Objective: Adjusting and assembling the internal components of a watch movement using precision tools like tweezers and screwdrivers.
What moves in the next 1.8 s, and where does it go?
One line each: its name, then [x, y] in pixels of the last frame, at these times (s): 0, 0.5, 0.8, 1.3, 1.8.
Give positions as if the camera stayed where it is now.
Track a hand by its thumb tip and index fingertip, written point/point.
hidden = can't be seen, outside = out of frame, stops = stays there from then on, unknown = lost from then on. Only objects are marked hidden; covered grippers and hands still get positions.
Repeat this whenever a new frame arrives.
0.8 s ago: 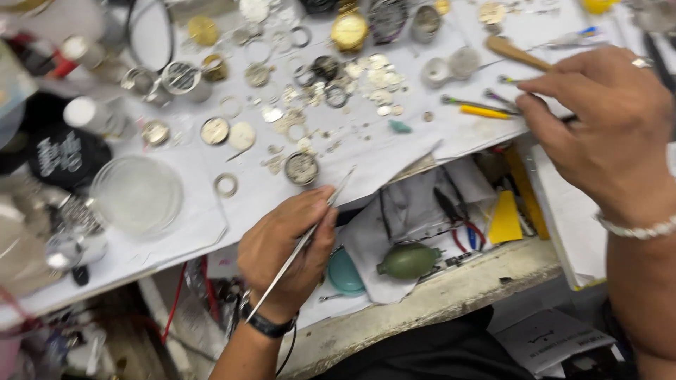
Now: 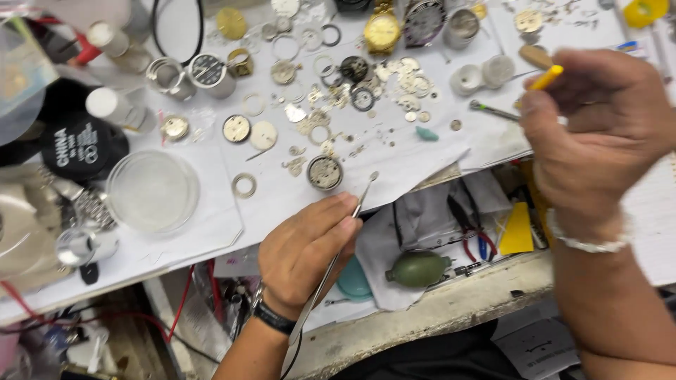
metal tweezers: [331, 267] [327, 254] [326, 256] [330, 258] [333, 253]
yellow-handled oiler: [544, 80] [499, 64] [502, 64] [498, 63] [425, 165]
small round watch part: [374, 176] [368, 170] [367, 168] [365, 169] [360, 169]
left hand: [358, 224]/[353, 220] [356, 217]/[343, 212] stops
right hand: [530, 77]/[561, 54] [507, 56]/[513, 45] [511, 56]/[517, 46] [506, 53]/[514, 44] [429, 164]/[439, 149]

